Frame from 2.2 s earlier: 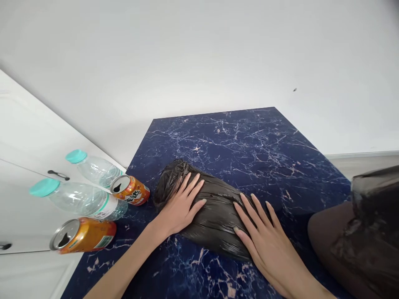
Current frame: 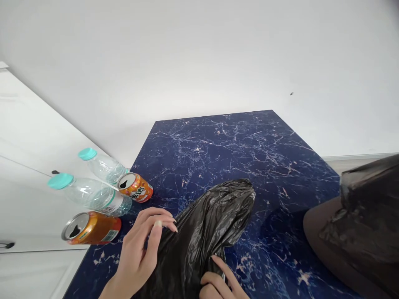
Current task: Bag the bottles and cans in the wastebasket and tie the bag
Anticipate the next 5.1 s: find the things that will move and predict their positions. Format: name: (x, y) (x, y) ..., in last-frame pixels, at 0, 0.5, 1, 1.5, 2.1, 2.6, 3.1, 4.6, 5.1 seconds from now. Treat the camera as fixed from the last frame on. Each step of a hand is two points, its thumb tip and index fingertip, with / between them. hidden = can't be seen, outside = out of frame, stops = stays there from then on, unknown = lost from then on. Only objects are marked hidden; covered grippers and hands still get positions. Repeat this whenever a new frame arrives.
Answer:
flat spare black plastic bag: (196, 241) (206, 248) (227, 218) (226, 202) (230, 204) (247, 176) (274, 162) (288, 164) (288, 164)
left hand: (158, 224)/(173, 230) (169, 219)/(188, 224) (173, 213)/(189, 197) (201, 207)/(196, 183) (187, 190)/(185, 185) (187, 192)/(186, 187) (190, 195)/(189, 189) (193, 199)/(193, 194) (193, 200)/(194, 197)

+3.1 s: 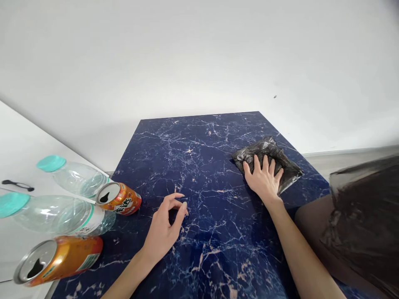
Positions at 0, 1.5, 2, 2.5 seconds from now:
flat spare black plastic bag: (267, 164) (284, 167) (284, 167) hidden
gray-brown wastebasket: (346, 233) hidden hidden (300, 275)
black bin liner bag: (367, 212) hidden hidden (298, 246)
left hand: (185, 204)/(184, 197) (189, 209)/(188, 202) (189, 210)/(189, 206) (186, 207)/(186, 205)

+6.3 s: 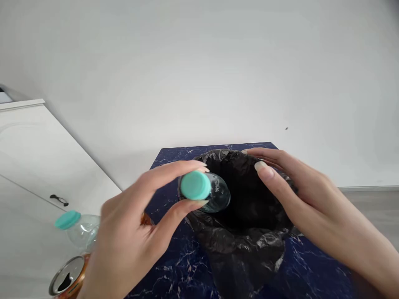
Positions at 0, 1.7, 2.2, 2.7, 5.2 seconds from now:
clear bottle with teal cap: (209, 191) (215, 220) stops
clear bottle with teal cap: (84, 230) (97, 239) (135, 219) (215, 177) (251, 221)
orange soda can with dark lettering: (146, 220) (146, 220) (146, 220) hidden (214, 184)
left hand: (203, 196)/(207, 164) (91, 217)/(86, 203) unknown
right hand: (256, 169)/(245, 155) (254, 183)/(245, 167) (259, 183)/(248, 167) (268, 173)/(252, 159) (268, 184)/(251, 166)

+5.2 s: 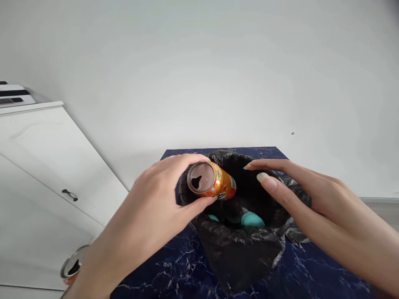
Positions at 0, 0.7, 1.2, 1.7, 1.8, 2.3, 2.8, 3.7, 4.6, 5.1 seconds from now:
black bin liner bag: (237, 231) (237, 231) (237, 231) (237, 231) (237, 231) (237, 231) (237, 231) (234, 225) (236, 218) (248, 213)
orange soda can with dark lettering: (212, 181) (221, 196) stops
orange soda can with green lettering: (75, 266) (75, 266) (149, 194) (179, 164) (219, 161) (245, 164) (230, 188) stops
right hand: (261, 182)/(249, 166) (263, 183)/(250, 168) (260, 185)/(250, 168) (271, 180)/(257, 166) (277, 176)/(259, 164) (306, 162)/(284, 152) (302, 166)/(281, 158) (259, 172)/(250, 175) (300, 142)/(299, 135) (358, 136)/(373, 130)

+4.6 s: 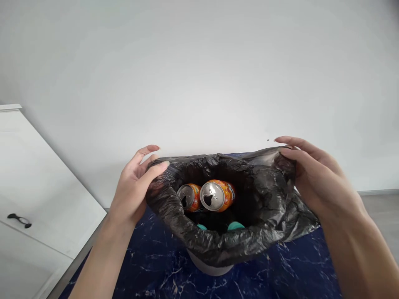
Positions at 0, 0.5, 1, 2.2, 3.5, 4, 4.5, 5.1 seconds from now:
black bin liner bag: (226, 226) (236, 218) (229, 212) (226, 190) (222, 193) (222, 189) (218, 184) (218, 200)
left hand: (172, 162)/(161, 151) (160, 159)/(147, 151) (152, 159)/(147, 152) (139, 162)/(139, 150) (160, 183)/(182, 164) (167, 162)/(169, 155) (162, 145)/(178, 143) (167, 146)/(171, 164)
right hand: (276, 146)/(275, 140) (320, 140)/(330, 135) (305, 143)/(315, 146) unknown

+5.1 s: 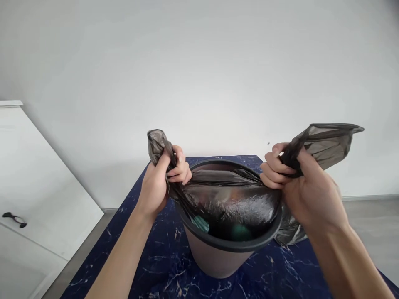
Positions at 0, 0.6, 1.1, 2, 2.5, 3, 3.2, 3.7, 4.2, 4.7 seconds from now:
black bin liner bag: (229, 199) (228, 215) (217, 218) (211, 205) (212, 258) (224, 230) (224, 230) (227, 230) (225, 233) (222, 234)
left hand: (178, 145)/(183, 163) (198, 168)/(203, 192) (189, 163)/(195, 189) (191, 187)/(208, 186) (195, 206)/(205, 186) (209, 207)/(191, 171) (199, 204)/(194, 212) (204, 204)/(224, 223) (199, 197)/(213, 198) (208, 186)/(199, 174)
right hand: (283, 143)/(285, 163) (229, 162)/(229, 180) (200, 180)/(202, 188) (173, 239)/(188, 196) (182, 202)/(192, 211) (194, 152)/(190, 194) (205, 159)/(195, 182) unknown

